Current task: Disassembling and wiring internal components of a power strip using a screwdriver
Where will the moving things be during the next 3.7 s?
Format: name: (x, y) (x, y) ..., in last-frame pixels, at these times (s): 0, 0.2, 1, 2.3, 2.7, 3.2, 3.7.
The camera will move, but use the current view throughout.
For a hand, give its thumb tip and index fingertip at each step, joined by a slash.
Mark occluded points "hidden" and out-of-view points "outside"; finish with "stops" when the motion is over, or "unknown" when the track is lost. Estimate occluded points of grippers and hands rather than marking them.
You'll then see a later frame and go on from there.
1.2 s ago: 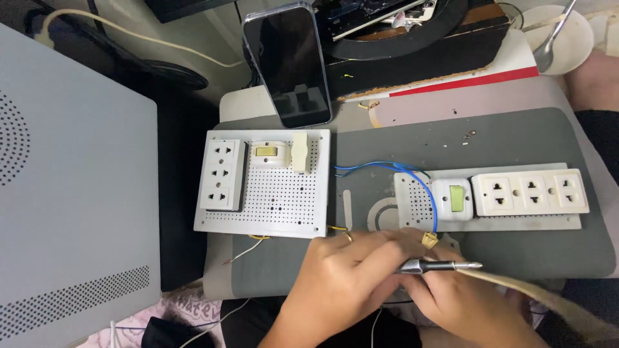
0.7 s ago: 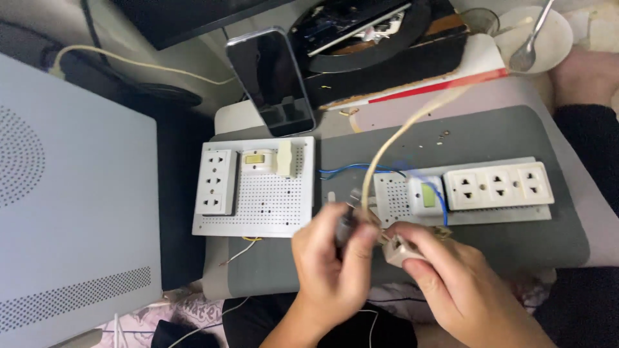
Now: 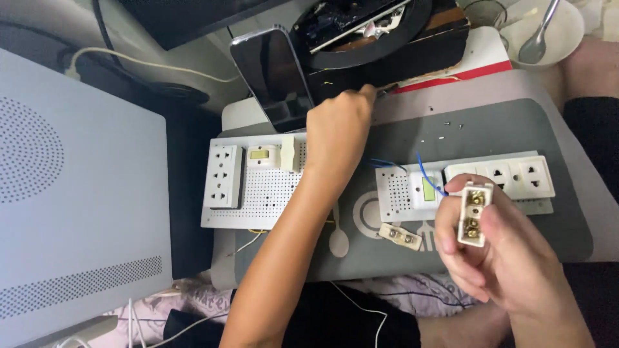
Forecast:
black and silver screwdriver: (372, 94) (371, 92) (385, 244) (395, 248) (391, 249) (388, 245) (380, 230)
white fuse holder with brass contacts: (474, 214) (473, 210) (429, 215) (440, 235) (436, 235) (431, 228) (446, 204)
short cream wire: (416, 84) (404, 86) (377, 96) stops
short blue wire: (428, 179) (423, 183) (403, 164) (444, 153) (432, 153) (418, 154) (422, 168)
left hand: (350, 113)/(360, 107) (337, 121)/(349, 107) (377, 253)/(372, 234) (387, 265)/(382, 244) (387, 269)/(385, 231) (376, 264)/(379, 243) (384, 247)/(375, 225)
right hand: (485, 212)/(445, 189) (488, 208)/(443, 188) (440, 218)/(411, 202) (450, 247)/(434, 230) (447, 247)/(429, 230) (435, 245)/(425, 222) (468, 201)/(430, 193)

